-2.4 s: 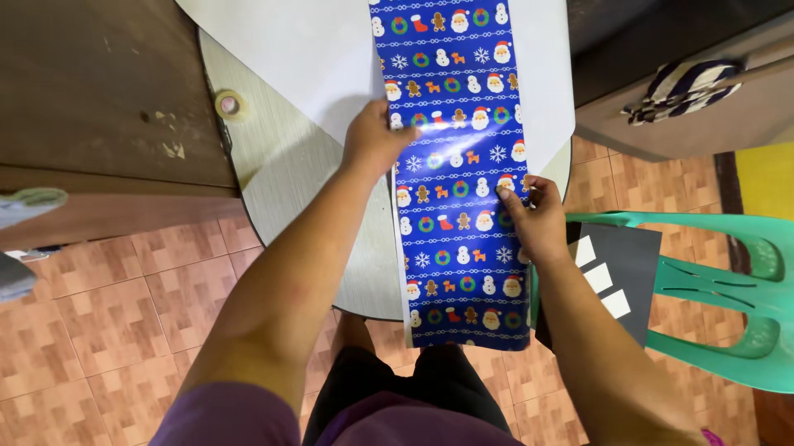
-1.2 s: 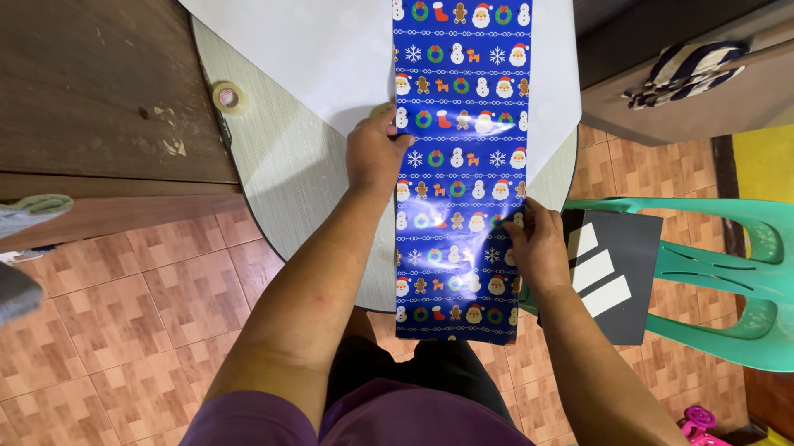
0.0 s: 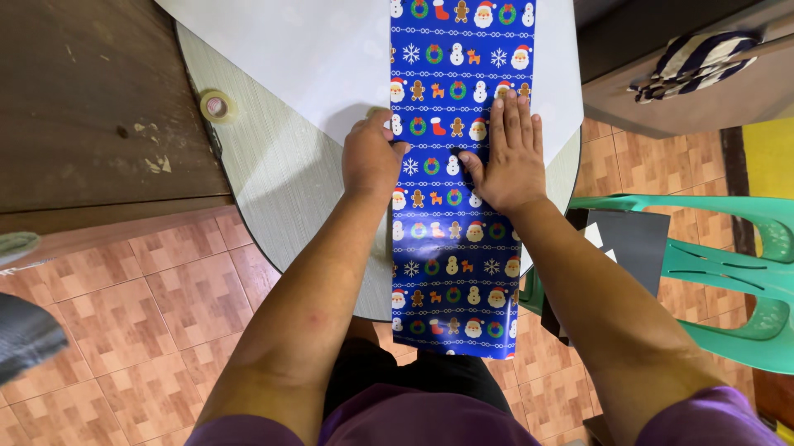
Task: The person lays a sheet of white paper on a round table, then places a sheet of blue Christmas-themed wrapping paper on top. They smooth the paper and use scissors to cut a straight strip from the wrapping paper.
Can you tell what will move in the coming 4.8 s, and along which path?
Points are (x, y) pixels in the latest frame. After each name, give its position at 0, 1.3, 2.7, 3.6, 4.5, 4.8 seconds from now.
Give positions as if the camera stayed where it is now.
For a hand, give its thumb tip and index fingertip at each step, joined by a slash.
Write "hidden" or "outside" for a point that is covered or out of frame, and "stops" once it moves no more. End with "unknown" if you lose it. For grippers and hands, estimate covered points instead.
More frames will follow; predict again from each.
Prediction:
left hand: (404, 149)/(391, 115) (402, 147)/(387, 105) (405, 137)/(392, 103) (393, 21)/outside (391, 18)/outside (435, 40)/outside
right hand: (463, 150)/(502, 99) (450, 137)/(487, 85) (440, 71)/(486, 4) (457, 45)/outside stops

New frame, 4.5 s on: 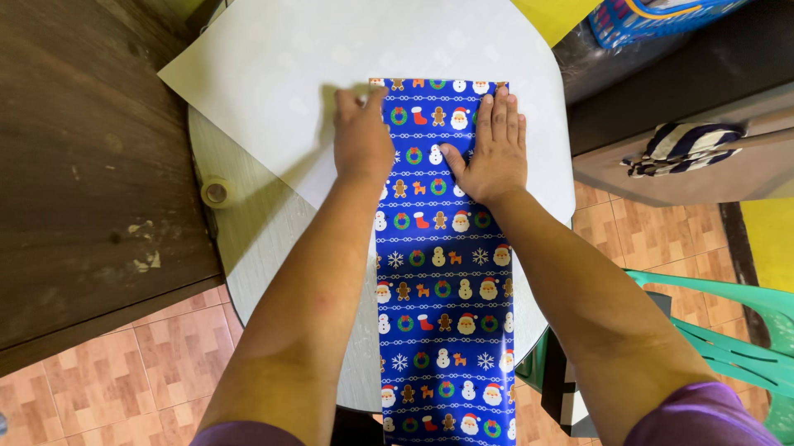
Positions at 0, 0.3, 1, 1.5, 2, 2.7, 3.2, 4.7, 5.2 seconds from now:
blue Christmas wrapping paper: (444, 248) (444, 250) (433, 250) (428, 245) (428, 242) (410, 240) (408, 235) (442, 233) (430, 234)
left hand: (380, 124)/(384, 94) (421, 139)/(405, 107) (433, 147)/(436, 97) (429, 144)/(437, 89) (426, 139)/(437, 84) (434, 133)/(450, 83) (428, 139)/(447, 85) (394, 320)/(388, 266) (381, 309)/(391, 255)
right hand: (443, 145)/(492, 95) (443, 148)/(492, 98) (463, 155)/(460, 97) (460, 139)/(480, 89) (473, 197)/(487, 166) (464, 134)/(463, 96) (467, 230)/(473, 190) (491, 282)/(508, 250) (485, 327)/(511, 297)

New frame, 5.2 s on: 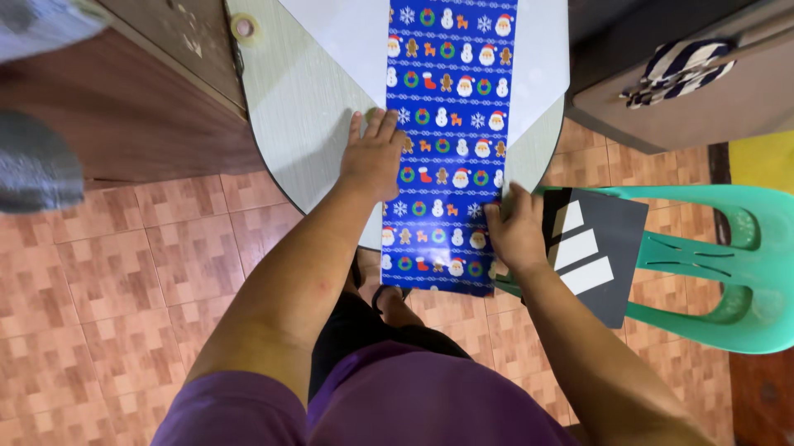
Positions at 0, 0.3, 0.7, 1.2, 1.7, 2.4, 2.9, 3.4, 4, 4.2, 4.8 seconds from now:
blue Christmas wrapping paper: (447, 111) (433, 113) (432, 114) (426, 113) (424, 114) (421, 120) (431, 80) (429, 52) (426, 44) (422, 41) (393, 58)
left hand: (389, 185)/(405, 132) (399, 179)/(402, 133) (425, 162)/(415, 109) (435, 148)/(457, 113) (423, 148)/(449, 111) (418, 171)/(419, 134) (423, 137)/(421, 87) (411, 138)/(419, 92) (401, 143)/(423, 87) (396, 140)/(449, 84) (394, 146)/(444, 94)
right hand: (487, 208)/(515, 184) (480, 188)/(491, 153) (473, 169)/(485, 139) (481, 182)/(481, 153) (473, 263)/(473, 231) (463, 251)/(473, 252) (483, 201)/(486, 203) (499, 165)/(508, 147) (475, 180)/(483, 154) (472, 182)/(480, 154) (454, 144)/(451, 113)

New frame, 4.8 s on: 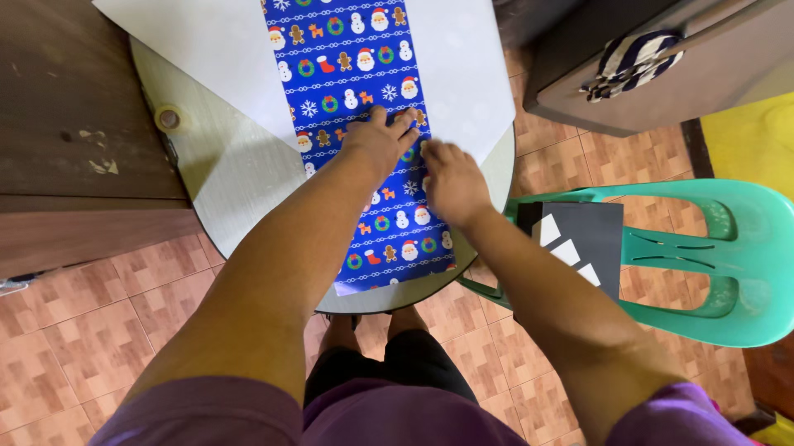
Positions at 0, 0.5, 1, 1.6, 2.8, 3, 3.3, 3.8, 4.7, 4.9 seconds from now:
blue Christmas wrapping paper: (357, 102) (358, 102) (361, 99) (353, 105) (347, 107) (349, 103) (351, 101) (358, 96) (371, 112) (375, 122)
left hand: (372, 190)/(415, 129) (408, 213)/(416, 126) (408, 212)/(415, 127) (404, 216)/(410, 131) (401, 216)/(406, 128) (402, 215)/(408, 128) (403, 214)/(408, 127) (408, 212)/(415, 126) (422, 211)/(408, 158) (390, 255)/(373, 214)
right hand: (432, 180)/(425, 149) (447, 263)/(442, 233) (470, 299)/(456, 266) (436, 188)/(426, 146) (431, 162)/(416, 118) (428, 173)/(420, 129) (453, 255)/(439, 219) (471, 211)/(458, 188) (466, 236)/(460, 205) (464, 257)/(458, 227)

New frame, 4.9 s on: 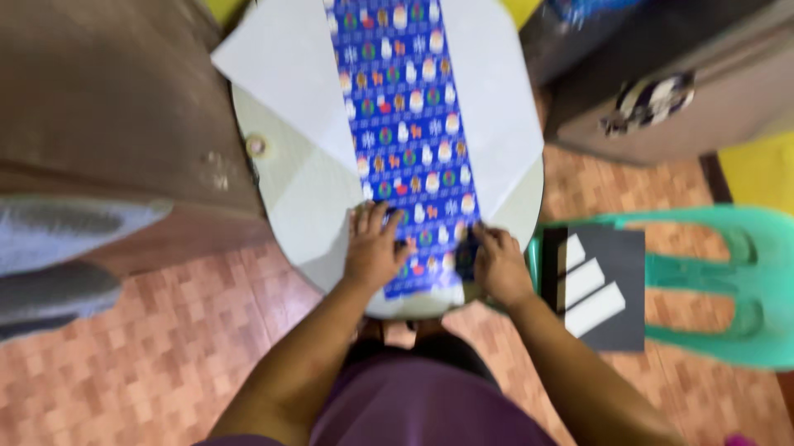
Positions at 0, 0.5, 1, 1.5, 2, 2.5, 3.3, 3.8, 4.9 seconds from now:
blue Christmas wrapping paper: (407, 134) (410, 126) (404, 129) (398, 127) (399, 130) (390, 136) (394, 129) (396, 126) (368, 140)
left hand: (413, 249)/(400, 213) (387, 261)/(386, 232) (436, 141)/(428, 79) (429, 129)/(443, 50) (429, 130)/(442, 50) (421, 131)/(436, 54) (422, 133)/(436, 53) (422, 131)/(445, 49) (394, 208)/(390, 168)
right hand: (479, 255)/(475, 228) (472, 259)/(470, 235) (453, 146)/(456, 116) (460, 140)/(456, 104) (476, 203)/(469, 182) (439, 37)/outside (464, 169)/(453, 145) (476, 258)/(467, 226) (458, 235)/(434, 225)

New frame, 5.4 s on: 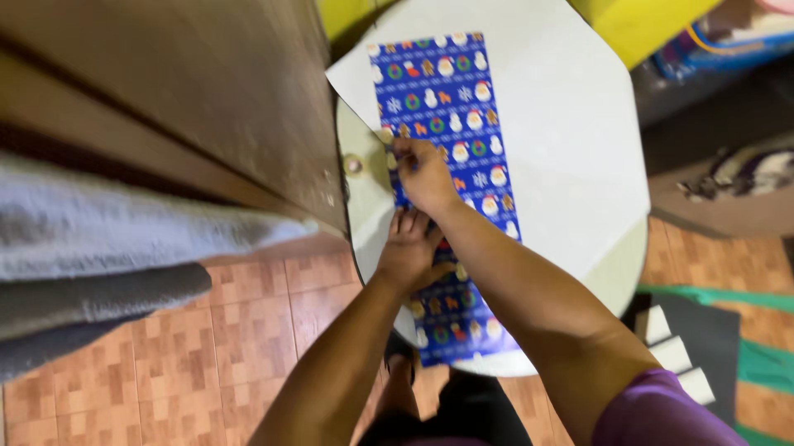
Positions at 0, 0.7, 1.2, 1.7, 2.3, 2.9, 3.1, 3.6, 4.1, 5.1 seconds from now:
blue Christmas wrapping paper: (450, 188) (406, 140) (404, 138) (411, 176) (431, 197) (423, 200) (422, 202) (431, 212) (428, 212) (454, 209)
large white paper sheet: (527, 124) (527, 124) (527, 124) (527, 124) (527, 124) (527, 124) (527, 124) (507, 156) (500, 131) (504, 125)
metal scissors: hidden hidden (320, 5) (466, 79) (535, 372) (527, 394) (524, 382) (525, 370) (500, 348) (540, 350)
left hand: (454, 271)/(448, 220) (399, 133)/(384, 72) (393, 132)/(375, 74) (400, 157)/(384, 108) (459, 314)/(474, 281) (484, 323)/(492, 325) (489, 323)/(490, 325) (484, 331)/(488, 330) (489, 335)/(497, 333) (472, 329)/(503, 289)
right hand: (403, 161)/(395, 148) (339, 13)/(330, 14) outside (471, 71)/(464, 73) (539, 377)/(536, 382) (513, 402)/(493, 405) (516, 399)/(501, 394) (500, 373)/(496, 354) (480, 346)/(482, 343) (525, 347)/(523, 347)

